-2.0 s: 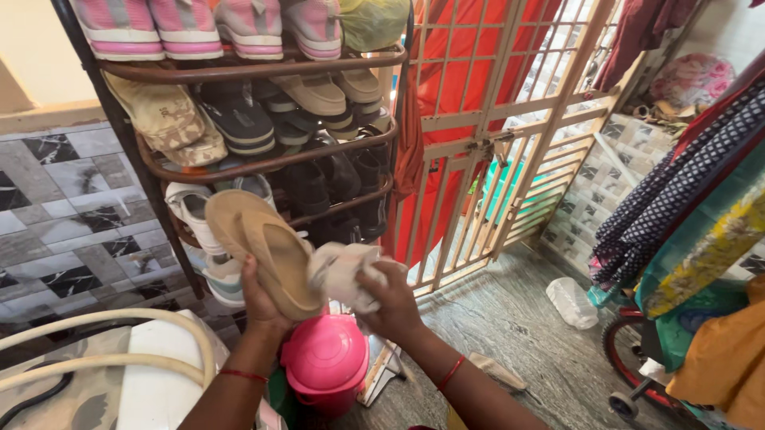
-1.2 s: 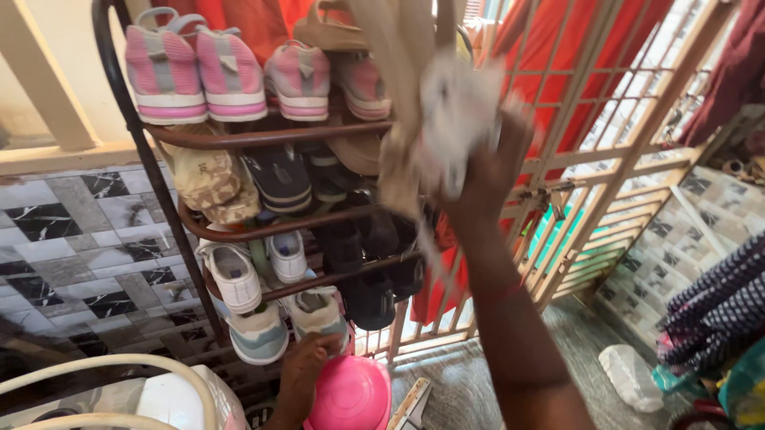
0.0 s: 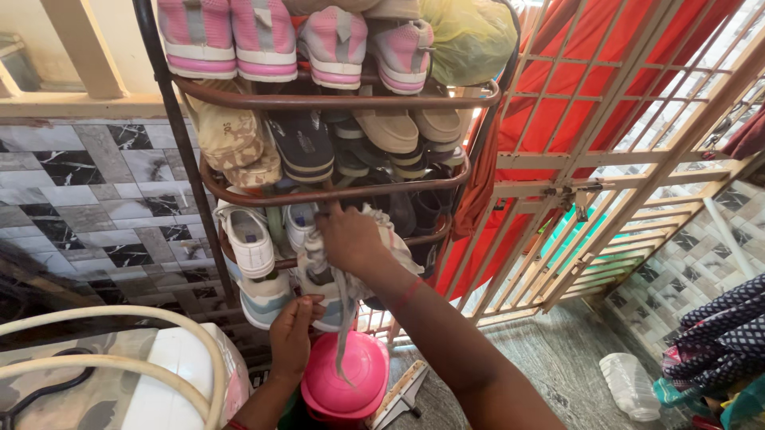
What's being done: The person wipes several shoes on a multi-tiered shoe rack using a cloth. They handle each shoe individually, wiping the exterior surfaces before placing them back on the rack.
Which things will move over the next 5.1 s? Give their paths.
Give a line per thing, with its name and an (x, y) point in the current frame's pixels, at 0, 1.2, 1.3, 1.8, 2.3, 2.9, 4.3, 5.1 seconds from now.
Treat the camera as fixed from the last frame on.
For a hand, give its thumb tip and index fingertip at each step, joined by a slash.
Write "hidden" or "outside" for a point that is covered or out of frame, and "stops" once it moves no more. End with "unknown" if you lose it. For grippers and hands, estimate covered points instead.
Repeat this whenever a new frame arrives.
striped off-white cloth: (353, 257) (383, 256) (391, 268) (369, 329) (329, 284) (402, 240) (364, 289) (506, 51)
green flip-flop with orange strap: (325, 203) (334, 233) (327, 239) (312, 250) (308, 245) (366, 312) (296, 225) outside
left hand: (305, 301)/(321, 299) (306, 272)/(326, 275) (299, 269)/(325, 269) (326, 286)/(327, 265) (276, 283)/(322, 274) (343, 303)/(370, 307) (275, 276)/(332, 257) (290, 261)/(302, 254)
right hand: (335, 239)/(326, 223) (350, 278)/(338, 262) (349, 295)/(341, 283) (370, 344)/(378, 311) (333, 328)/(325, 309) (400, 301)/(400, 268) (354, 323)/(360, 318) (491, 20)/outside

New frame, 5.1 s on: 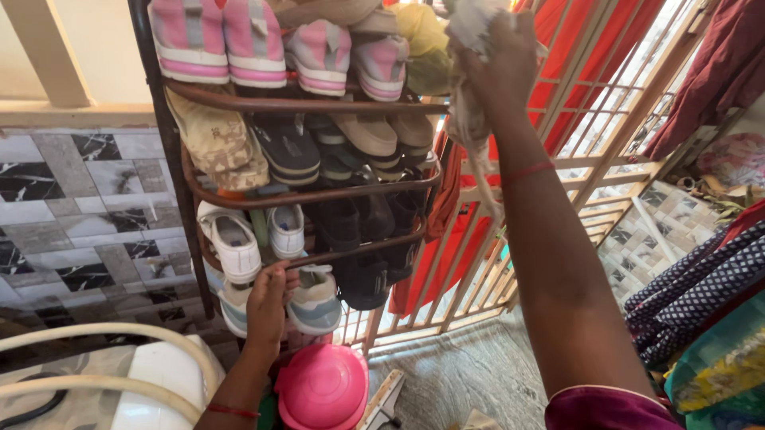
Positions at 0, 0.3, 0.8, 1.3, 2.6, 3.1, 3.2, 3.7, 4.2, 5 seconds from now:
striped off-white cloth: (472, 72) (451, 80) (350, 211) (339, 242) (347, 233) (415, 273) (414, 275) (377, 298) (373, 294) (464, 298)
green flip-flop with orange strap: (448, 10) (443, 15) (433, 25) (425, 34) (425, 34) (425, 34) (425, 34) (425, 34) hidden hidden
green flip-flop with orange strap: (258, 223) (258, 223) (258, 223) hidden (277, 244) (338, 266) (337, 266) (303, 280) (338, 270) (380, 344)
white strap shoe: (232, 241) (232, 241) (232, 241) (226, 253) (203, 256) (240, 241) (233, 242) stops
left hand: (278, 270)/(288, 263) (265, 271)/(279, 266) (258, 273)/(278, 272) (239, 275)/(264, 272) (220, 271)/(179, 288) (264, 273)/(223, 248) (251, 273)/(217, 256) (279, 297)/(341, 289) (317, 311)/(356, 307) (333, 340)/(377, 347)
right hand: (459, 46)/(490, 24) (456, 52)/(474, 28) (304, 249)/(289, 230) (271, 250)/(265, 236) (315, 282)/(295, 272) (387, 313)/(377, 303) (384, 315)/(376, 305) (357, 341)/(352, 335) (354, 337)/(361, 302) (448, 317)/(475, 287)

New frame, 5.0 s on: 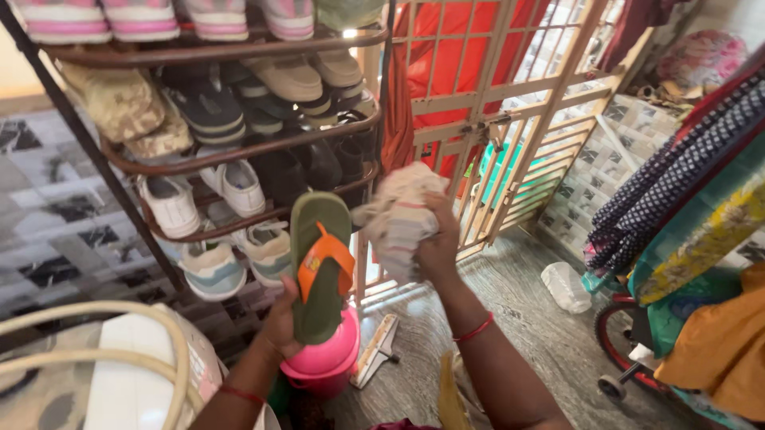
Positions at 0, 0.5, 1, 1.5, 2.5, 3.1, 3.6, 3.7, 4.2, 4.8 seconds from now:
striped off-white cloth: (400, 217) (344, 279) (384, 214) (349, 264) (428, 232) (341, 278) (325, 289) (331, 288) (319, 314) (379, 53)
green flip-flop with orange strap: (320, 269) (317, 270) (317, 263) (322, 251) (324, 266) (282, 237) (318, 235) (318, 242) (276, 225) outside
left hand: (284, 277)/(332, 280) (307, 287)/(328, 282) (297, 273)/(319, 276) (311, 277)/(314, 259) (292, 274)/(336, 281) (257, 255)/(297, 248) (311, 272)/(324, 285) (303, 273)/(324, 281) (242, 252)/(303, 240) (244, 244)/(284, 238)
right hand: (387, 237)/(410, 205) (349, 280)/(348, 253) (387, 218)/(387, 208) (360, 280)/(352, 250) (437, 222)/(445, 208) (320, 324)/(322, 286) (326, 303)/(313, 261) (334, 309)/(312, 268) (300, 308)/(291, 279) (391, 9)/outside

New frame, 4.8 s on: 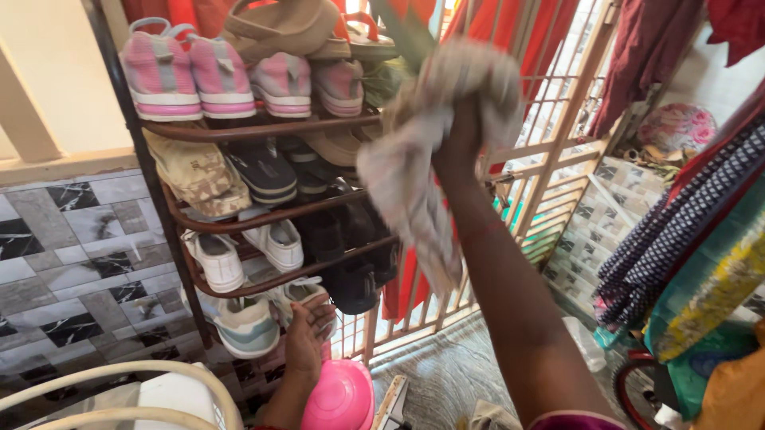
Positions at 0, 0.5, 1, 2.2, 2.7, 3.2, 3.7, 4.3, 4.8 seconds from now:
striped off-white cloth: (424, 137) (418, 87) (246, 299) (458, 319) (372, 282) (402, 362) (392, 314) (377, 341) (356, 290)
green flip-flop with orange strap: (406, 30) (365, 38) hidden hidden hidden hidden hidden hidden hidden
white strap shoe: (216, 259) (216, 259) hidden (336, 311) (360, 326) (360, 313) (328, 301) (305, 297) (326, 310)
left hand: (291, 303)/(326, 297) (275, 308)/(307, 299) (252, 322)/(282, 303) (355, 331)/(345, 310) (379, 344)/(372, 330) (370, 342)/(373, 325) (326, 306)/(329, 302) (284, 305)/(305, 291) (306, 313)/(333, 309)
right hand: (436, 105)/(452, 67) (428, 70)/(439, 53) (238, 287)/(220, 261) (465, 317)/(471, 296) (369, 301)/(378, 275) (379, 354)/(376, 332) (391, 321)/(403, 294) (378, 344)/(383, 328) (355, 303)/(368, 278)

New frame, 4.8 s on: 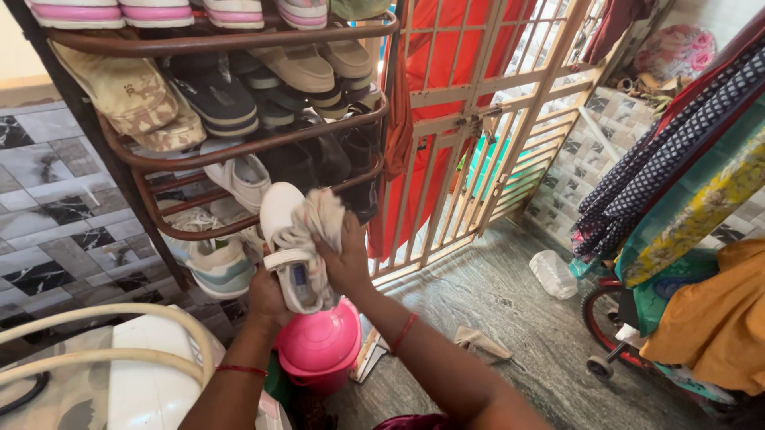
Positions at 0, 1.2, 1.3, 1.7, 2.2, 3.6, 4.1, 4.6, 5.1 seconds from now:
striped off-white cloth: (318, 225) (366, 195) (392, 209) (344, 228) (345, 292) (442, 275) (332, 319) (310, 316) (328, 286)
white strap shoe: (290, 247) (356, 274) (357, 269) (327, 295) (316, 252) (253, 244) (282, 242) (257, 239) (251, 243)
left hand: (269, 251)/(299, 246) (345, 275)/(344, 270) (343, 274)/(344, 271) (330, 279)/(330, 266) (291, 254)/(316, 257) (220, 238)/(276, 228) (259, 247)/(293, 241) (228, 245)/(274, 231) (211, 245)/(273, 229)
right hand: (317, 238)/(330, 212) (388, 206)/(392, 194) (407, 200)/(409, 187) (329, 257)/(333, 233) (347, 263)/(348, 248) (433, 285)/(435, 264) (327, 308)/(303, 284) (326, 309)/(302, 289) (335, 297)/(321, 268)

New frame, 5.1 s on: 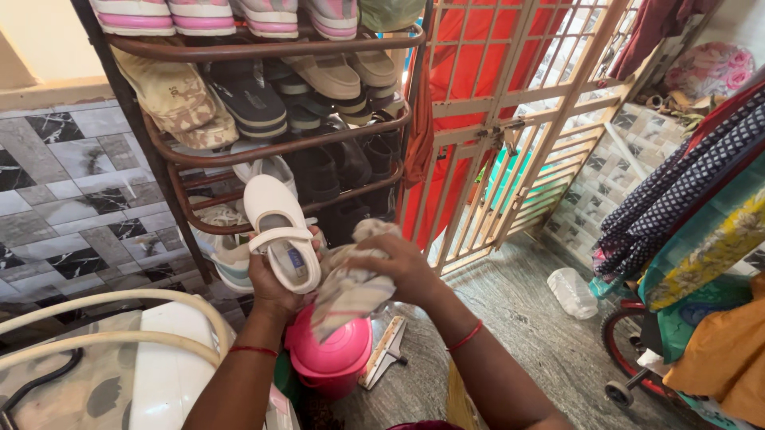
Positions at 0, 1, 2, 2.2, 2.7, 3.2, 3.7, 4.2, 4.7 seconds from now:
striped off-white cloth: (353, 281) (343, 295) (398, 256) (339, 286) (330, 308) (403, 238) (378, 253) (585, 228) (379, 319)
white strap shoe: (281, 234) (315, 248) (283, 233) (291, 235) (308, 233) (292, 235) (328, 234) (311, 237) (290, 240)
left hand: (245, 234)/(302, 223) (287, 247)/(320, 238) (247, 232)/(297, 221) (259, 234)/(299, 225) (280, 230)/(311, 227) (257, 231)/(304, 222) (300, 238)/(312, 250) (301, 241)/(305, 241) (257, 241)/(291, 229)
right hand: (358, 292)/(347, 263) (353, 284)/(328, 275) (399, 270)/(385, 242) (350, 290)/(326, 275) (333, 287)/(329, 279) (422, 239)/(432, 210) (401, 263)/(399, 236) (514, 231)/(525, 213) (379, 315)/(370, 271)

